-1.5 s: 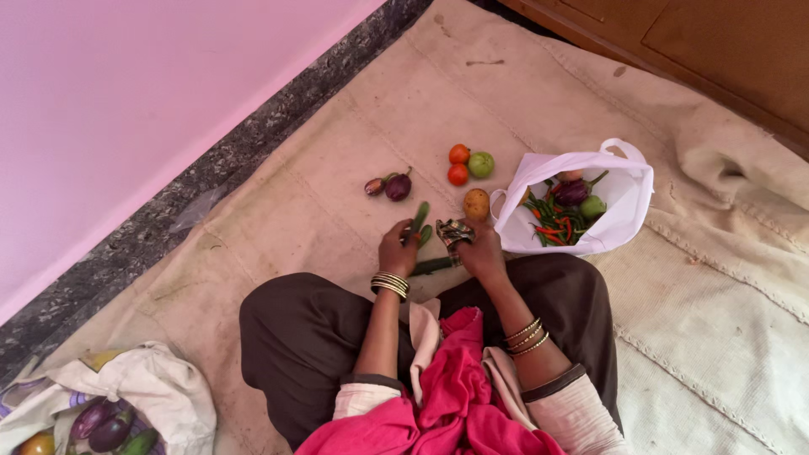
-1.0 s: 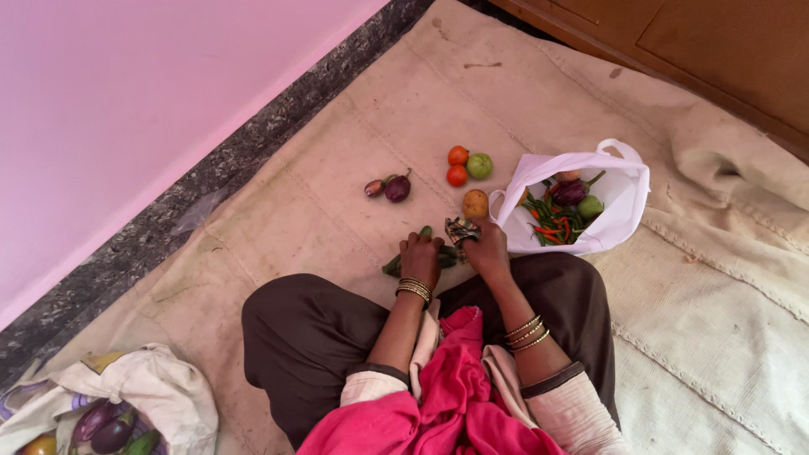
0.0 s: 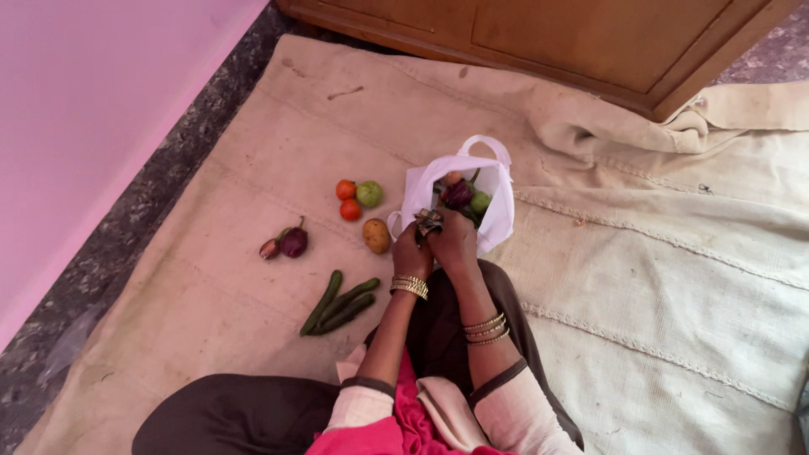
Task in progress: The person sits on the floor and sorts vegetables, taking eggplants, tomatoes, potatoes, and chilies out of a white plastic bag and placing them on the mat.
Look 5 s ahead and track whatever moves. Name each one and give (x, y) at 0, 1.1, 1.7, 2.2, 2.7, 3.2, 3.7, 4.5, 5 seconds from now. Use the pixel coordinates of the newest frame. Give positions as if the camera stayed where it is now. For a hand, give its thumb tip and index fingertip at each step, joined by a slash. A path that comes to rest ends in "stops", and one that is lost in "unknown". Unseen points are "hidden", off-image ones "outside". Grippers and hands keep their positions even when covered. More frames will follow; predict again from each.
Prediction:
purple eggplant with long stem: (459, 193) hidden hidden hidden (322, 289) (339, 306) (320, 295) (319, 296) (304, 291)
checkered cloth: (429, 222) hidden (444, 193) (385, 252) (352, 263) (325, 290) (325, 300) (318, 320) (311, 350)
left hand: (426, 233)/(423, 221) (430, 210)/(416, 195) (439, 218)/(429, 206) (386, 270)/(376, 248) (295, 290)/(304, 263) (318, 296)/(326, 278) (295, 290)/(307, 276) (294, 294)/(313, 282) (276, 289)/(299, 281)
right hand: (427, 225)/(432, 214) (451, 191)/(462, 181) (445, 198)/(451, 183) (393, 252)/(386, 236) (351, 269)/(343, 255) (348, 298)/(318, 279) (346, 303)/(311, 283) (343, 322)/(309, 303) (334, 353)/(299, 337)

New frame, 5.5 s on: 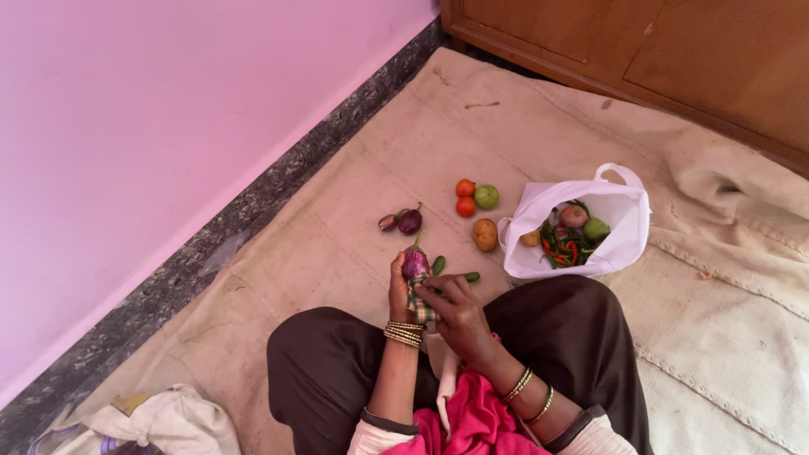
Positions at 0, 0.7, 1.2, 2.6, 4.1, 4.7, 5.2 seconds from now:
checkered cloth: (422, 303) (420, 307) (431, 290) (426, 300) (432, 286) (426, 299) (434, 287)
left hand: (398, 247)/(418, 258) (395, 257)/(423, 257) (406, 258)/(426, 254) (389, 254)/(413, 245) (410, 262)/(426, 257) (398, 253)/(421, 262) (413, 258)/(427, 258)
right hand: (441, 311)/(418, 287) (440, 320)/(417, 294) (449, 304)/(427, 276) (442, 311)/(424, 284) (446, 298)/(430, 273) (442, 309)/(421, 286) (448, 296)/(432, 271)

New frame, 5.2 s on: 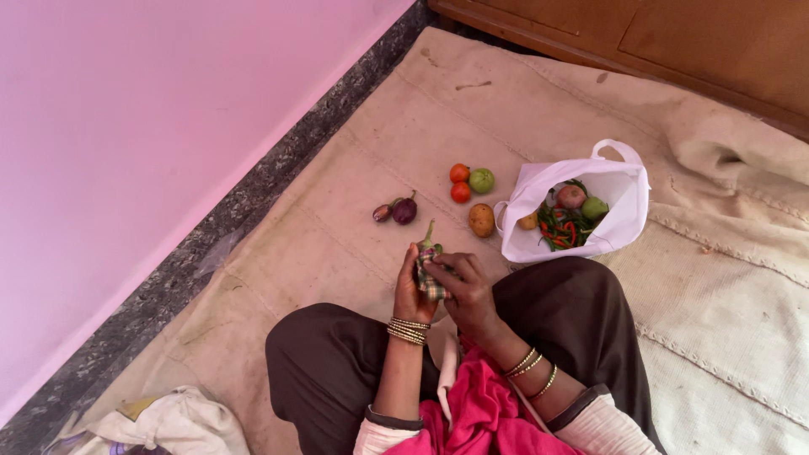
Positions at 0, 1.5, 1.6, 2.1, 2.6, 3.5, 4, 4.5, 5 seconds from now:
purple eggplant with long stem: (425, 259) (427, 258) (422, 259) (427, 258) (410, 260) (421, 258) (434, 276) (433, 264) (426, 263)
checkered cloth: (431, 278) (435, 272) (428, 281) (436, 272) (421, 297) (426, 282) (457, 255) (461, 254) (444, 272)
left hand: (409, 249)/(424, 249) (411, 247)/(428, 248) (404, 247)/(419, 249) (412, 247)/(424, 247) (389, 247)/(411, 251) (396, 246)/(422, 248) (432, 259)/(441, 262) (420, 248)/(435, 252) (412, 248)/(426, 247)
right hand: (446, 286)/(428, 263) (450, 281)/(431, 257) (446, 290)/(424, 267) (448, 280)/(433, 257) (439, 305)/(415, 284) (443, 291)/(423, 269) (470, 267)/(455, 238) (463, 261)/(451, 239) (456, 282)/(439, 253)

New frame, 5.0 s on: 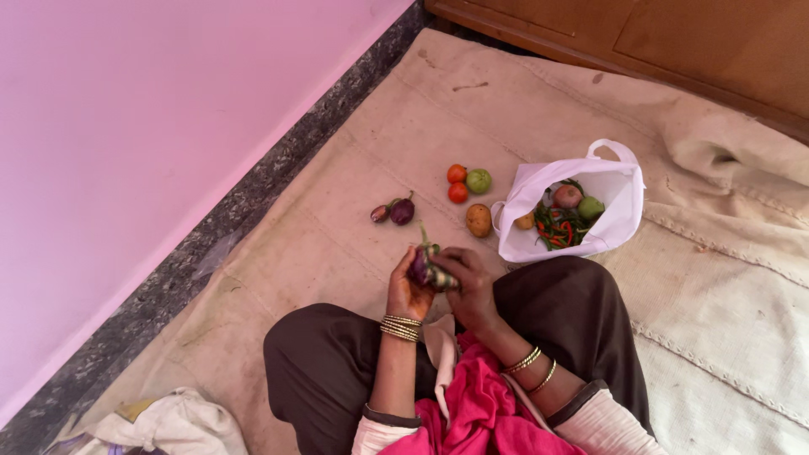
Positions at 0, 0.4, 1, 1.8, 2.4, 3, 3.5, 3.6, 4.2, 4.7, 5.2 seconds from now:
checkered cloth: (440, 274) (434, 274) (419, 296) (423, 289) (432, 272) (429, 280) (424, 280) (433, 271) (431, 273) (426, 287) (422, 287)
left hand: (408, 251)/(422, 250) (407, 251)/(421, 251) (390, 248)/(414, 252) (396, 248)/(419, 255) (410, 251)/(427, 249) (402, 251)/(423, 252) (399, 252)/(419, 252) (410, 252)/(430, 252) (409, 252)/(429, 253) (394, 247)/(420, 246) (393, 249)/(417, 252)
right hand: (453, 284)/(435, 256) (445, 285)/(429, 260) (433, 305)/(411, 284) (437, 293)/(417, 272) (450, 281)/(429, 256) (445, 290)/(425, 266) (441, 287)/(421, 266) (442, 278)/(429, 255) (442, 283)/(426, 260) (438, 292)/(421, 272) (438, 296)/(416, 273)

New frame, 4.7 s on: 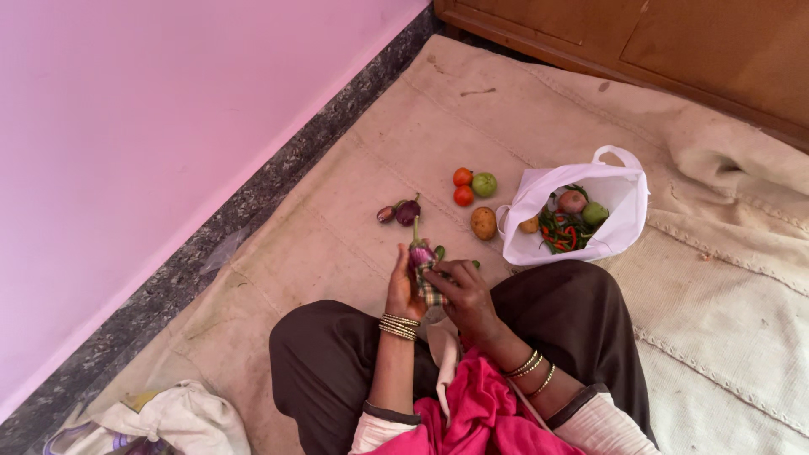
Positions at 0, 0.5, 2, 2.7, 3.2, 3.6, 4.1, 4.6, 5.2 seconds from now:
checkered cloth: (431, 286) (427, 285) (434, 283) (434, 281) (428, 290) (435, 282) (443, 272) (441, 276) (438, 281)
left hand: (399, 245)/(426, 245) (399, 247)/(422, 251) (406, 250)/(428, 250) (401, 244)/(426, 240) (400, 245)/(416, 240) (413, 250)/(426, 245) (418, 251)/(434, 249) (413, 250)/(433, 250) (402, 249)/(424, 249)
right hand: (442, 291)/(426, 270) (443, 295)/(422, 271) (444, 288)/(428, 270) (445, 287)/(429, 267) (440, 298)/(421, 277) (447, 290)/(430, 270) (458, 283)/(440, 257) (452, 281)/(436, 260) (448, 289)/(431, 266)

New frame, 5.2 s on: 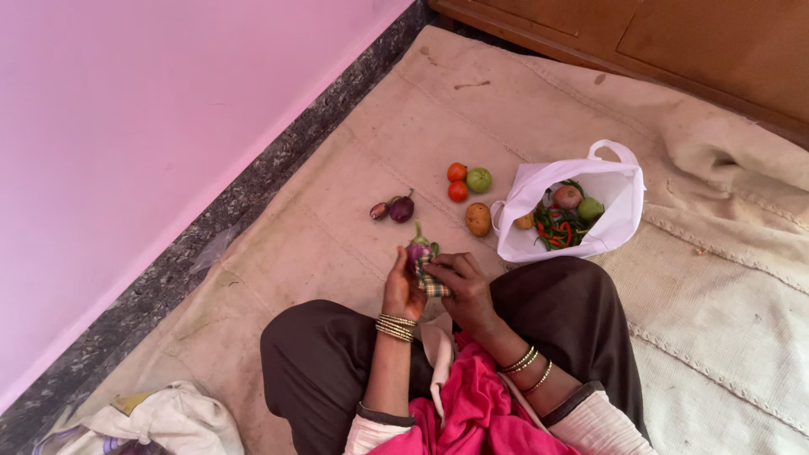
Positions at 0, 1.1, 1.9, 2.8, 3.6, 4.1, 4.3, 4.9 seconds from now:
purple eggplant with long stem: (418, 255) (412, 250) (411, 258) (414, 259) (421, 255) (440, 273) (436, 267) (437, 262)
checkered cloth: (434, 279) (427, 288) (417, 286) (418, 290) (423, 285) (473, 243) (458, 247) (441, 270)
left hand: (398, 247)/(420, 247) (394, 247)/(415, 244) (393, 249)/(412, 257) (392, 252)/(416, 253) (401, 245)/(424, 254) (429, 254)/(443, 265) (421, 249)/(439, 258) (417, 252)/(436, 252)
right hand: (444, 287)/(427, 265) (439, 296)/(421, 274) (437, 298)/(414, 277) (434, 300)/(413, 277) (433, 294)/(417, 273) (476, 253)/(469, 224) (469, 260)/(461, 231) (450, 279)/(438, 258)

